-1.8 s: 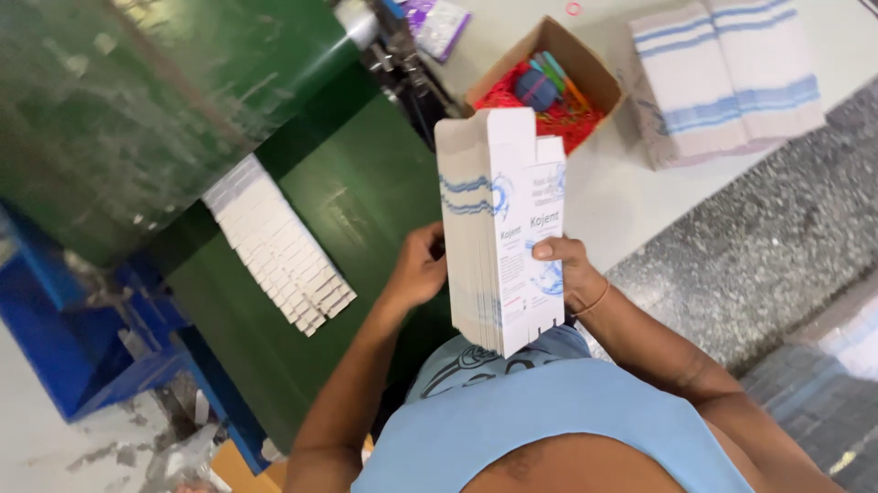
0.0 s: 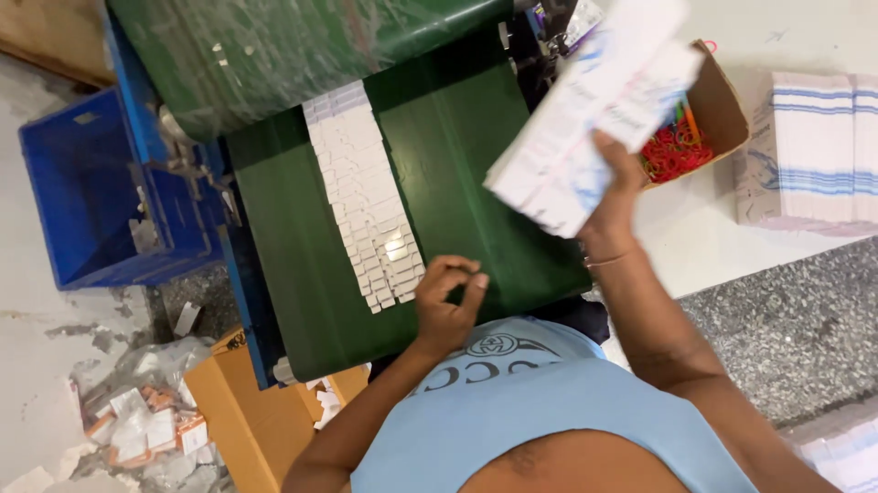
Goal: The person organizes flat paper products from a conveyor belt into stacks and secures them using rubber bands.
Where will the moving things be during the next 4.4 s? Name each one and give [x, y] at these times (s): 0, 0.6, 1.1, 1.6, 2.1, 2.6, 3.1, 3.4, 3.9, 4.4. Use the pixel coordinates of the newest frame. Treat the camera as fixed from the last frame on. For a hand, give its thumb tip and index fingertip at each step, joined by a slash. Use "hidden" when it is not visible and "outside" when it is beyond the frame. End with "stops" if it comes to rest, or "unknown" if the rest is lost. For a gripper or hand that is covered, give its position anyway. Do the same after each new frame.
stack of flat white and blue Kojent cartons: [593, 120] [858, 139] [792, 167] stops
stack of flat white and blue Kojent cartons: [364, 199] [364, 199] [364, 199] [364, 199] [384, 218] [369, 156] [370, 151] [373, 152] [398, 219] [431, 120]
left hand: [479, 272]/[472, 281] [513, 277]/[501, 283] [480, 282]/[472, 288] [356, 306]/[331, 288] [397, 263]/[385, 247] [358, 146]/[332, 126] [358, 146]/[333, 128] [361, 147]/[338, 130] [390, 269]/[368, 230] [449, 233]/[407, 134]
right hand: [604, 140]/[590, 108] [867, 127]/outside [673, 129]/[725, 89] [468, 283]/[464, 231] [418, 267]/[431, 203] [373, 158]/[380, 94] [378, 155]/[382, 94] [370, 150]/[367, 89] [412, 266]/[415, 214] [471, 224]/[451, 123]

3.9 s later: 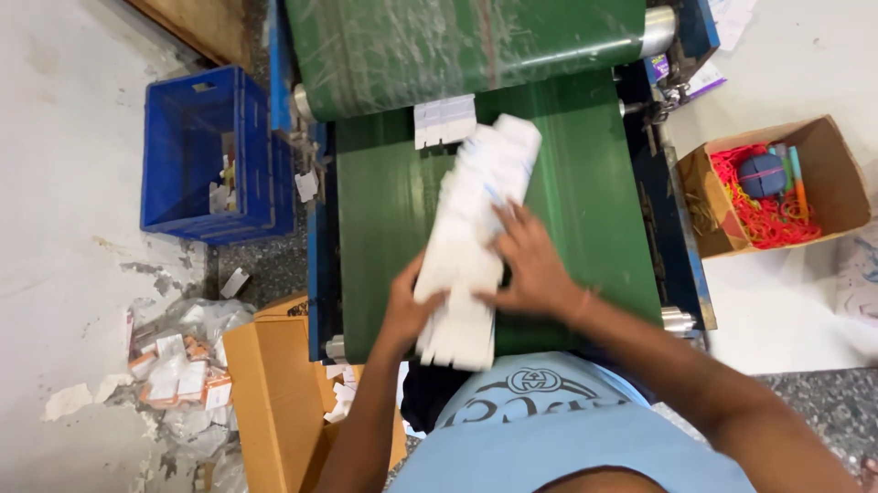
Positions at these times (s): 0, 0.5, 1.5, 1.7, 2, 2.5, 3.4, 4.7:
stack of flat white and blue Kojent cartons: [473, 244] [540, 156] [557, 156] [554, 152] [546, 160] [571, 171] [552, 145] [560, 140]
left hand: [448, 292]/[433, 248] [519, 268]/[505, 165] [540, 245]/[514, 144] [557, 250]/[517, 150] [555, 257]/[516, 157] [562, 267]/[554, 200] [461, 219]/[410, 184] [422, 96]/[419, 105]
right hand: [475, 292]/[489, 243] [547, 263]/[550, 162] [537, 242]/[543, 159] [524, 206]/[581, 106] [529, 193]/[573, 107] [555, 200]/[603, 116] [547, 177]/[585, 94] [556, 176]/[593, 96]

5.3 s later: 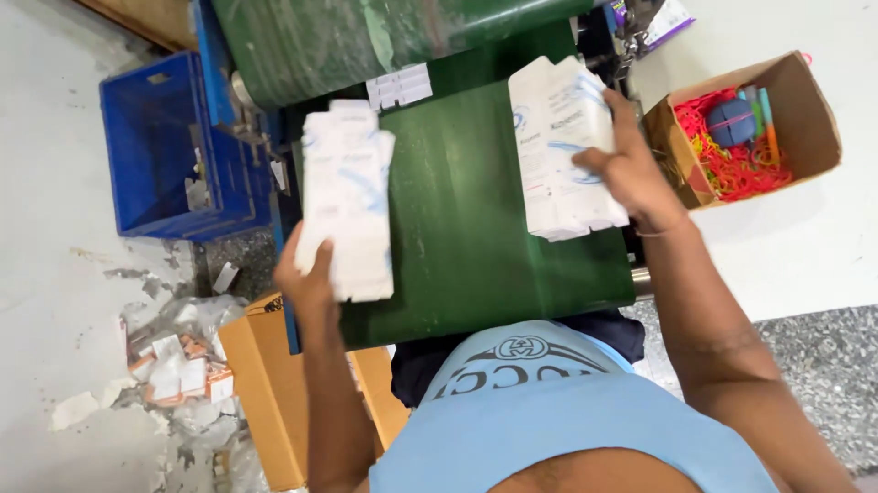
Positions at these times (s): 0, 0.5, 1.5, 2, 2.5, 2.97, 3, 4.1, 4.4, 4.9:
stack of flat white and blue Kojent cartons: [565, 148] [524, 166] [526, 125] [537, 127] [542, 135] [536, 139] [536, 137] [550, 135] [548, 137] [550, 123]
left hand: [330, 244]/[307, 223] [529, 278]/[492, 180] [534, 234]/[489, 108] [545, 230]/[510, 138] [546, 235]/[515, 147] [474, 174]/[440, 134] [458, 159]/[419, 122] [418, 85]/[409, 75] [399, 153]/[386, 131] [513, 233]/[515, 181]
right hand: [581, 158]/[605, 96] [517, 251]/[536, 152] [509, 189]/[558, 76] [518, 153]/[586, 69] [525, 166]/[590, 77] [522, 171]/[584, 83] [520, 168]/[582, 80] [530, 170]/[593, 78] [527, 171]/[589, 83] [527, 164]/[571, 92]

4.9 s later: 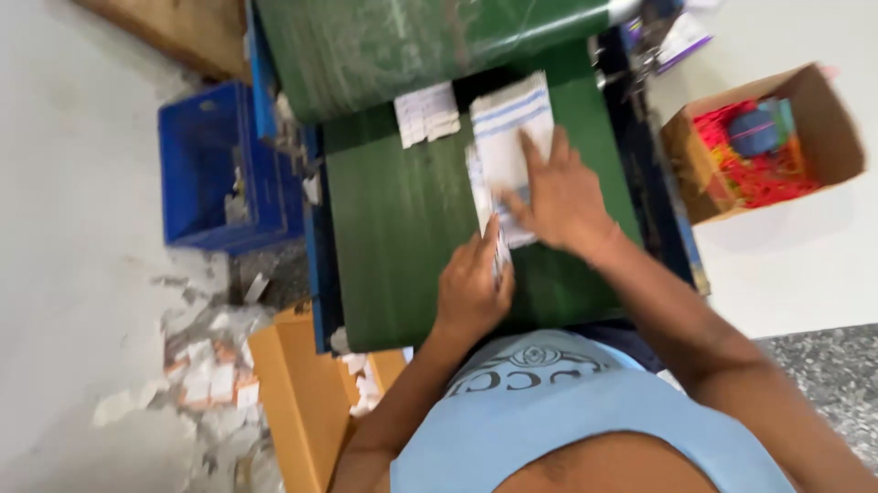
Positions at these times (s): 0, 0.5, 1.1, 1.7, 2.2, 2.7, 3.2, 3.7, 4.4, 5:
stack of flat white and blue Kojent cartons: [513, 157] [501, 150] [501, 151] [511, 145] [517, 148] [532, 257] [693, 250] [736, 295] [670, 272] [568, 276]
thin yellow rubber band: hidden hidden hidden hidden hidden hidden hidden hidden [565, 216] [535, 225]
left hand: [497, 261]/[488, 214] [510, 253]/[479, 150] [516, 232]/[476, 136] [530, 236]/[484, 158] [542, 238]/[493, 161] [526, 272]/[524, 245] [648, 225]/[650, 195] [751, 151]/[768, 138] [564, 224]/[573, 216] [528, 276]/[533, 270]
right hand: [500, 197]/[529, 127] [516, 234]/[508, 156] [514, 230]/[504, 158] [486, 167]/[548, 89] [504, 175]/[551, 90] [569, 270]/[556, 209] [704, 279]/[677, 239] [749, 323]/[720, 285] [702, 304]/[662, 262] [600, 297]/[565, 264]

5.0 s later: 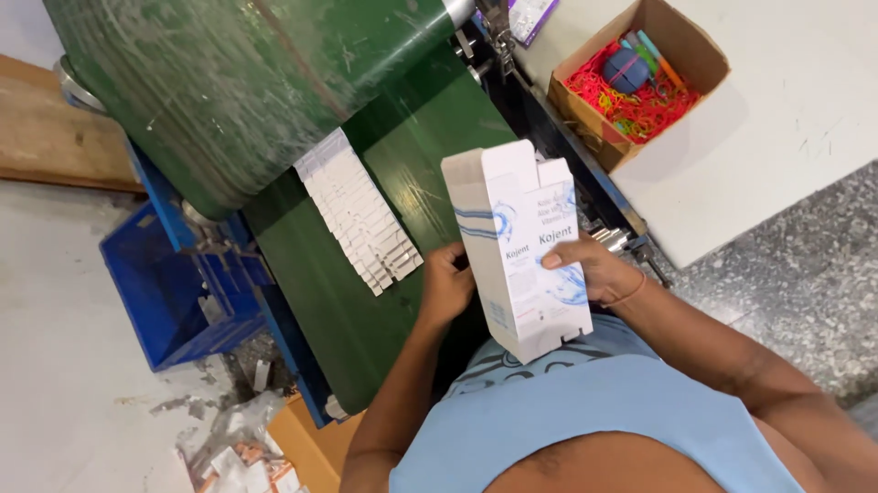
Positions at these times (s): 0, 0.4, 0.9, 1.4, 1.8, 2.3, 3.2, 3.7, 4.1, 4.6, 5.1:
stack of flat white and blue Kojent cartons: [519, 249] [503, 248] [512, 248] [500, 252] [494, 233] [509, 166] [792, 24] [832, 79] [785, 131] stops
bunch of overlapping flat white cartons: [357, 212] [357, 212] [357, 212] [357, 212] [357, 212] [357, 212] [357, 212] [357, 212] [357, 212] [239, 374] [239, 303]
thin yellow rubber band: [473, 210] [455, 222] [431, 236] [438, 231] [443, 225] [451, 218] hidden hidden hidden hidden hidden
left hand: [484, 258]/[488, 252] [473, 259]/[479, 251] [385, 242]/[416, 230] [433, 256]/[425, 156] [411, 225]/[425, 202] [472, 276]/[448, 238] [533, 274]/[528, 275] [542, 280]/[536, 275] [330, 315]/[325, 307] [380, 352]/[344, 330] [304, 237]/[267, 219]
right hand: [551, 262]/[514, 238] [546, 260]/[498, 227] [573, 262]/[493, 215] [533, 283]/[489, 199] [506, 263]/[497, 188] [526, 165]/[491, 160] [832, 7]/outside [792, 80]/outside [617, 140]/[632, 132] [400, 344]/[389, 280] [313, 259]/[290, 204]

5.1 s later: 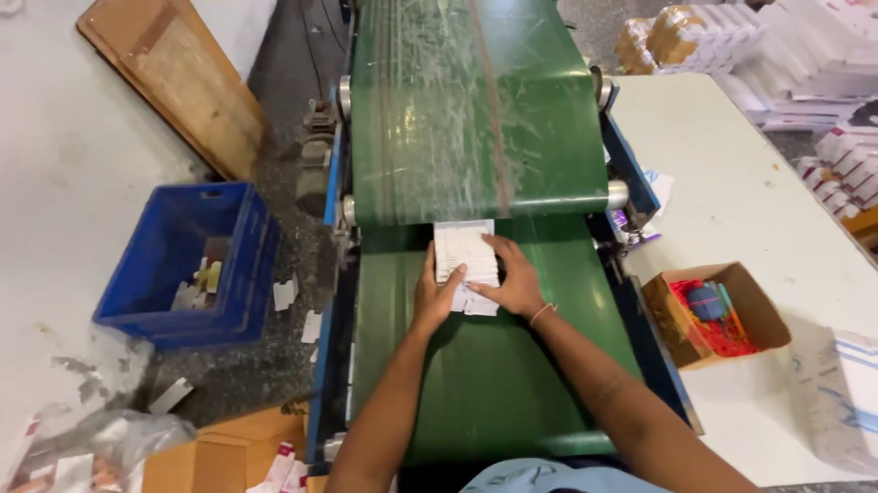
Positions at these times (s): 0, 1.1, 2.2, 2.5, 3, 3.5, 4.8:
bunch of overlapping flat white cartons: [465, 266] [508, 255] [512, 244] [510, 245] [516, 248] [519, 245] [610, 240]
left hand: [465, 262]/[435, 235] [467, 275]/[449, 250] [475, 268]/[462, 253] [476, 272]/[461, 256] [480, 281]/[461, 263] [481, 289]/[464, 266] [561, 341]/[545, 258]
right hand: [472, 281]/[489, 229] [493, 292]/[511, 236] [504, 282]/[517, 223] [503, 288]/[515, 227] [507, 297]/[519, 234] [511, 303]/[522, 238] [577, 300]/[597, 218]

